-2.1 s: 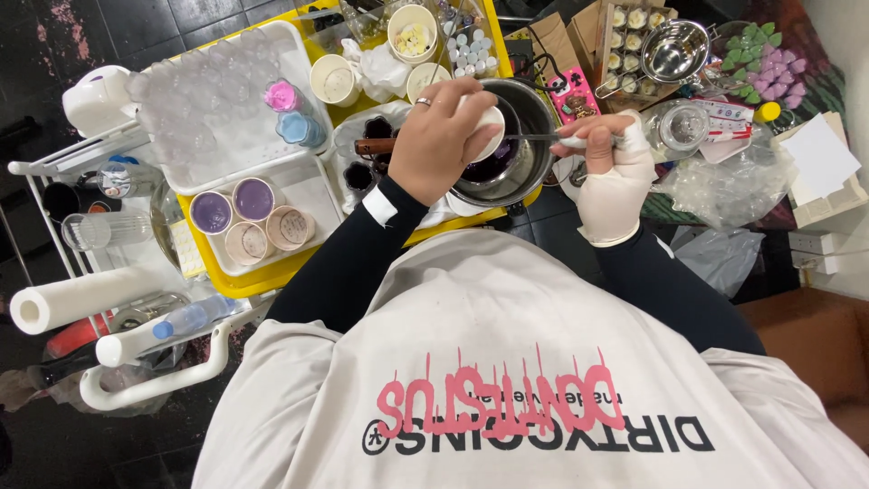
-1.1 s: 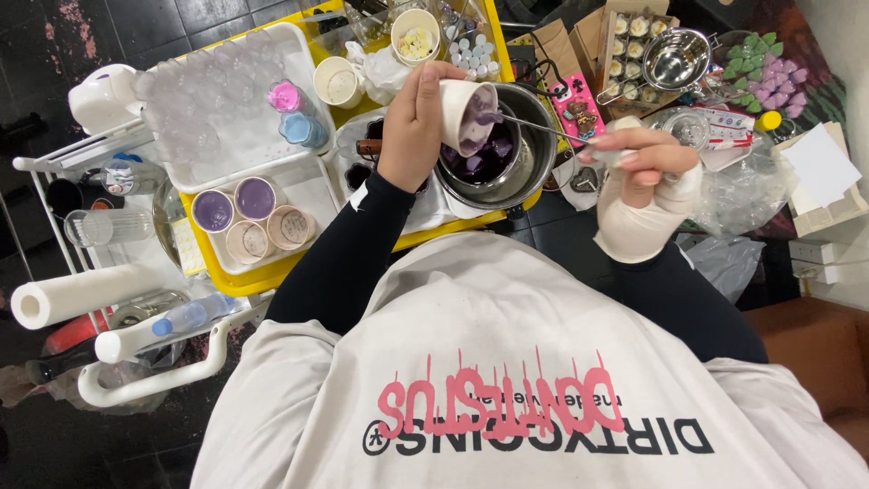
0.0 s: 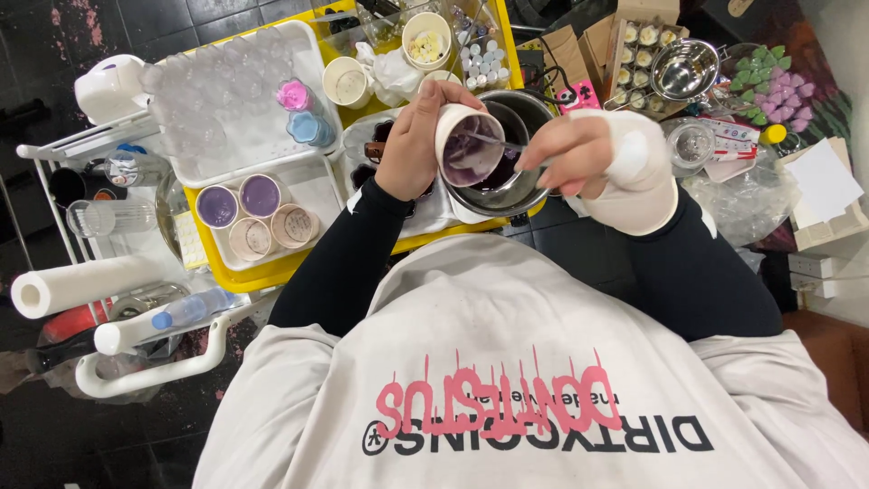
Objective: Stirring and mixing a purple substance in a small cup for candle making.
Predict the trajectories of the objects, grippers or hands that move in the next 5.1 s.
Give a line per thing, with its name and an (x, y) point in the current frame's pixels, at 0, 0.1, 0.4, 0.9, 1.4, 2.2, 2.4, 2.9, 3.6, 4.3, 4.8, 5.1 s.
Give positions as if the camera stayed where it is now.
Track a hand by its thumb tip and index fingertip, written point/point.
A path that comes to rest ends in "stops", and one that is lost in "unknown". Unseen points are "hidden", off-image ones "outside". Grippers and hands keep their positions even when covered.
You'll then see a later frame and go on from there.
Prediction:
white paper cup with purple wax residue: (467, 143) (468, 141) (470, 138) (471, 146) (476, 133) (472, 141) (474, 143) (457, 153) (462, 148) (473, 158) (476, 164) (468, 157)
metal spatula with white handle: (519, 148) (514, 155) (519, 156) (536, 132) (539, 133) (547, 136) (504, 171) (492, 148) (551, 122) (512, 118) (522, 126) (527, 131)
left hand: (424, 80)/(472, 104) (426, 77)/(471, 102) (431, 72)/(475, 98) (439, 81)/(478, 110) (437, 70)/(478, 95) (437, 75)/(482, 103) (437, 79)/(480, 106) (430, 86)/(468, 120) (429, 82)/(472, 110) (444, 90)/(480, 121) (454, 99)/(479, 126) (456, 93)/(486, 117)
right hand: (549, 190)/(552, 179) (550, 179)/(544, 190) (544, 185)/(543, 185) (573, 152)/(572, 147) (557, 181)/(566, 168) (592, 176)/(587, 164) (521, 215)/(520, 217) (543, 173)/(536, 187) (677, 118)/(587, 156) (628, 62)/(574, 132) (574, 115)/(534, 166) (523, 137)/(523, 178)

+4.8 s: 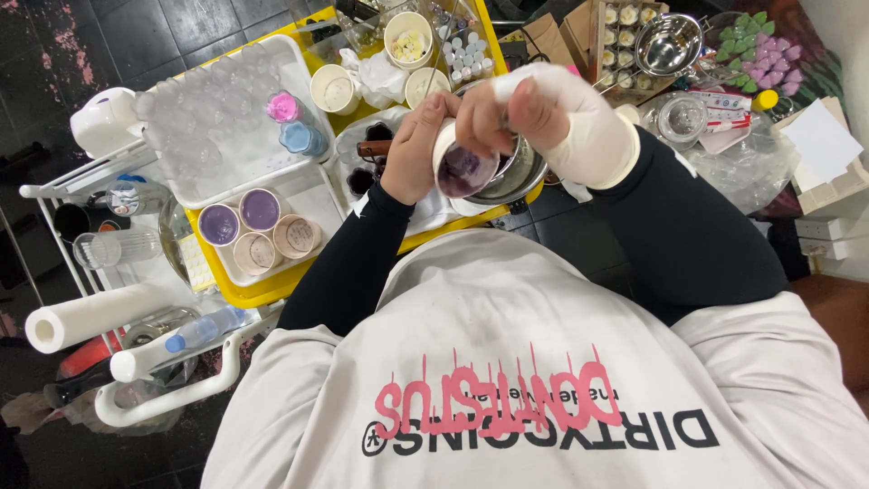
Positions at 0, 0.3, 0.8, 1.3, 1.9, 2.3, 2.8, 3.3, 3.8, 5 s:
white paper cup with purple wax residue: (462, 160) (453, 155) (468, 138) (484, 139) (483, 128) (480, 133) (463, 130) (460, 133) (463, 133) (426, 119)
metal spatula with white handle: (496, 119) (502, 123) (512, 130) (529, 149) (540, 150) (536, 158) (546, 144) (540, 139) (525, 160) (515, 114)
left hand: (434, 98)/(461, 122) (434, 92)/(467, 113) (435, 85)/(464, 103) (483, 112)/(478, 109) (475, 105)/(474, 92) (467, 107)/(468, 96) (444, 101)/(452, 95) (440, 104)/(449, 98) (443, 109)/(451, 99) (371, 102)/(409, 91)
right hand: (538, 103)/(511, 158) (491, 130)/(503, 171) (563, 157)/(540, 160) (570, 161)/(546, 167) (583, 163)/(561, 165) (567, 176)/(554, 177) (618, 134)/(593, 154) (585, 137)/(569, 145) (540, 147)/(533, 148) (538, 95)/(527, 101)

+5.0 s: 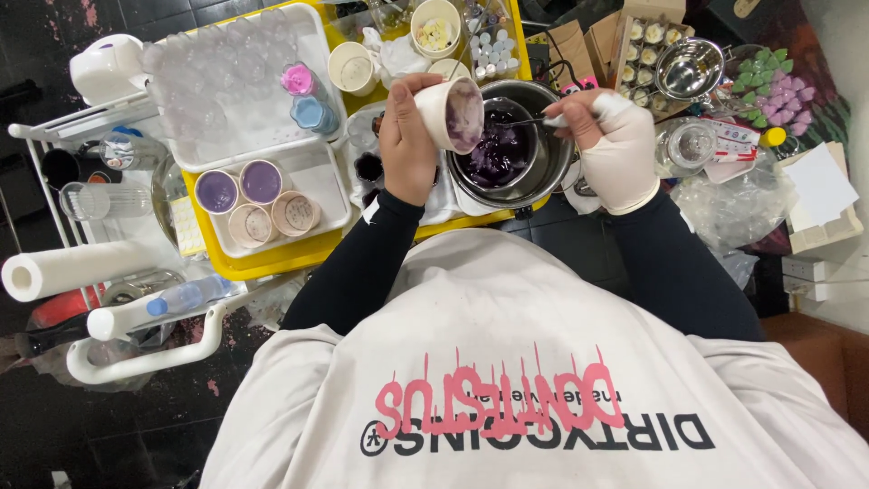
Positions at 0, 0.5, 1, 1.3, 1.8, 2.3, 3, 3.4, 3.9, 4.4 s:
white paper cup with purple wax residue: (449, 114) (459, 123) (487, 126) (496, 125) (496, 116) (504, 123) (501, 130) (493, 122) (493, 137) (493, 134)
metal spatula with white handle: (540, 121) (538, 140) (530, 139) (523, 147) (528, 157) (523, 155) (519, 151) (539, 150) (518, 144) (516, 144)
left hand: (396, 89)/(436, 84) (429, 95)/(452, 92) (472, 97)/(479, 91) (483, 99)/(488, 89) (482, 93)/(489, 78) (496, 101)/(498, 85) (487, 98)/(495, 92) (472, 84)/(484, 85) (488, 85)/(468, 113) (488, 81)/(469, 110)
right hand: (566, 105)/(554, 109) (555, 142)/(552, 141) (539, 147)/(542, 148) (531, 156)/(535, 156) (542, 163)/(546, 166) (535, 159)/(541, 162) (525, 158)/(530, 157) (552, 152)/(554, 157) (523, 169)/(526, 163) (519, 168)/(523, 160)

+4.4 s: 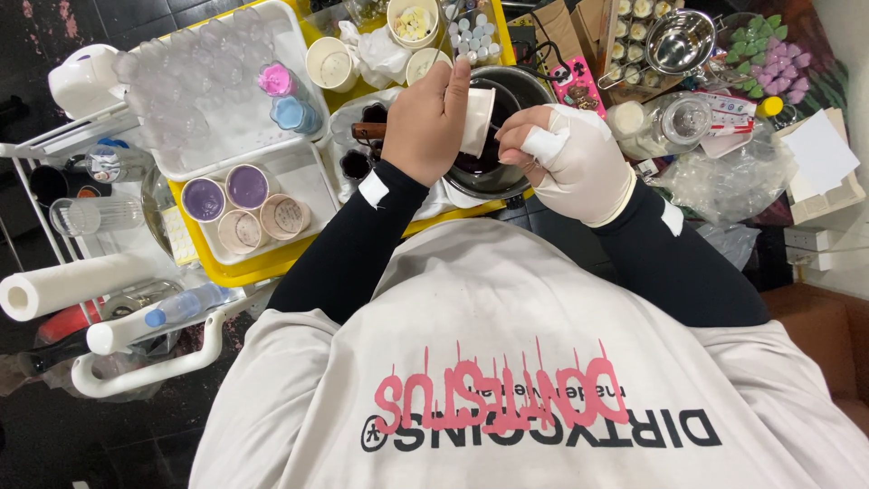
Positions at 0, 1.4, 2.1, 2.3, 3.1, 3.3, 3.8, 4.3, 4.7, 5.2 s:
white paper cup with purple wax residue: (475, 121) (449, 132) (468, 138) (472, 144) (470, 127) (464, 118) (433, 106) (418, 132) (393, 146) (402, 150)
metal spatula with white handle: (497, 129) (525, 134) (528, 130) (530, 123) (532, 136) (526, 152) (536, 117) (521, 123) (533, 118) (530, 104)
left hand: (465, 65)/(449, 97) (409, 70)/(456, 88) (470, 180)/(469, 110) (468, 185)/(480, 121) (470, 167)/(472, 105) (468, 157)/(461, 93) (382, 93)/(414, 77) (374, 113)/(427, 116) (350, 130)/(402, 127) (357, 135)/(403, 126)
right hand: (502, 154)/(505, 146) (540, 137)/(542, 142) (543, 119)/(547, 129) (544, 115)/(549, 125) (561, 149)/(557, 155) (546, 176)/(551, 177) (545, 127)/(546, 133) (537, 138)/(536, 140) (558, 105)/(548, 113) (564, 62)/(551, 81)

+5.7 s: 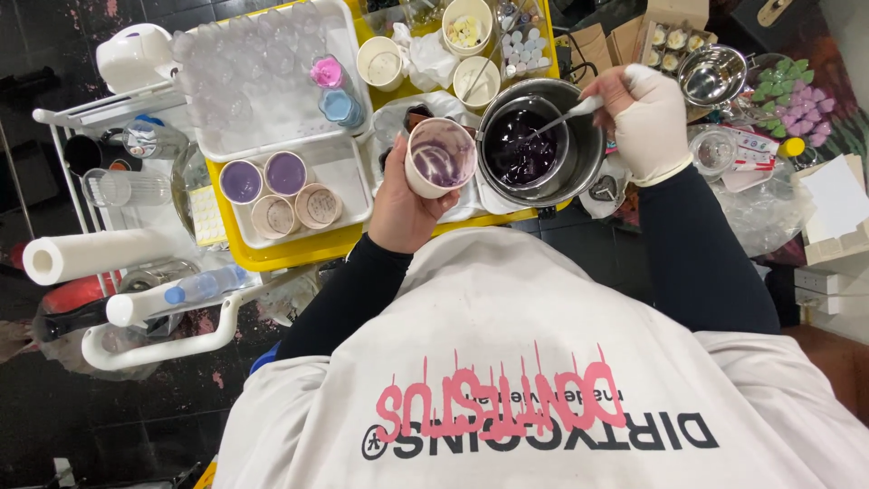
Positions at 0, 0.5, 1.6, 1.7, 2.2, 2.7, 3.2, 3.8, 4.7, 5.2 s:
white paper cup with purple wax residue: (440, 158) (438, 161) (473, 139) (485, 131) (492, 163) (473, 170) (496, 171) (492, 176) (482, 184) (476, 187)
metal spatula with white handle: (568, 115) (564, 113) (623, 122) (635, 113) (550, 193) (514, 219) (563, 195) (534, 223) (531, 197) (507, 216)
left hand: (398, 136)/(445, 135) (396, 139)/(445, 135) (469, 142)/(460, 113) (480, 132)/(458, 90) (459, 137)/(490, 122) (448, 133)/(482, 133) (457, 143)/(490, 132) (459, 146)/(488, 137) (449, 149)/(484, 150) (446, 152)/(480, 154)
right hand: (604, 74)/(589, 94) (600, 79)/(586, 96) (706, 97)/(672, 114) (743, 91)/(700, 109) (572, 268)/(570, 231) (547, 278)/(552, 266) (610, 226)/(591, 212) (547, 267)/(556, 257) (539, 219)/(550, 211) (502, 283)/(511, 267)

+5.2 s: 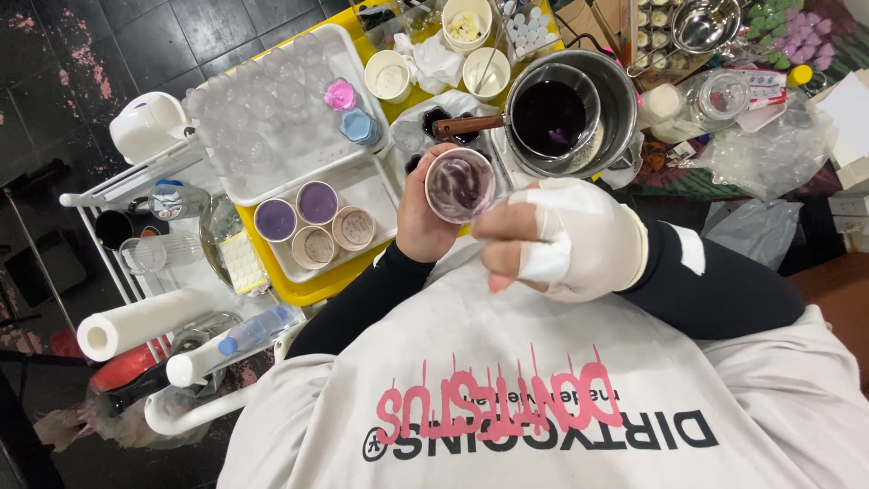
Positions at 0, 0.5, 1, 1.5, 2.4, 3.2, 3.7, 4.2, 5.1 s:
white paper cup with purple wax residue: (459, 185) (459, 185) (463, 186) (472, 181) (481, 170) (493, 160) (485, 153) (496, 149) (491, 157)
metal spatula with white handle: (481, 215) (489, 204) (515, 191) (556, 169) (577, 173) (568, 165) (581, 172) (568, 126) (562, 160)
left hand: (422, 157)/(456, 151) (423, 158)/(456, 151) (433, 158)/(466, 159) (431, 156)/(464, 151) (437, 151)/(470, 142) (440, 150)/(475, 131) (426, 156)/(463, 126) (454, 159)/(468, 126) (444, 134)/(476, 135)
right hand: (490, 281)/(494, 265) (512, 233)/(502, 216) (567, 195)/(547, 201) (592, 183)/(594, 183) (626, 210)/(620, 193) (590, 211)/(601, 191) (627, 208)/(624, 190) (622, 128)/(606, 126) (586, 215)/(598, 189)

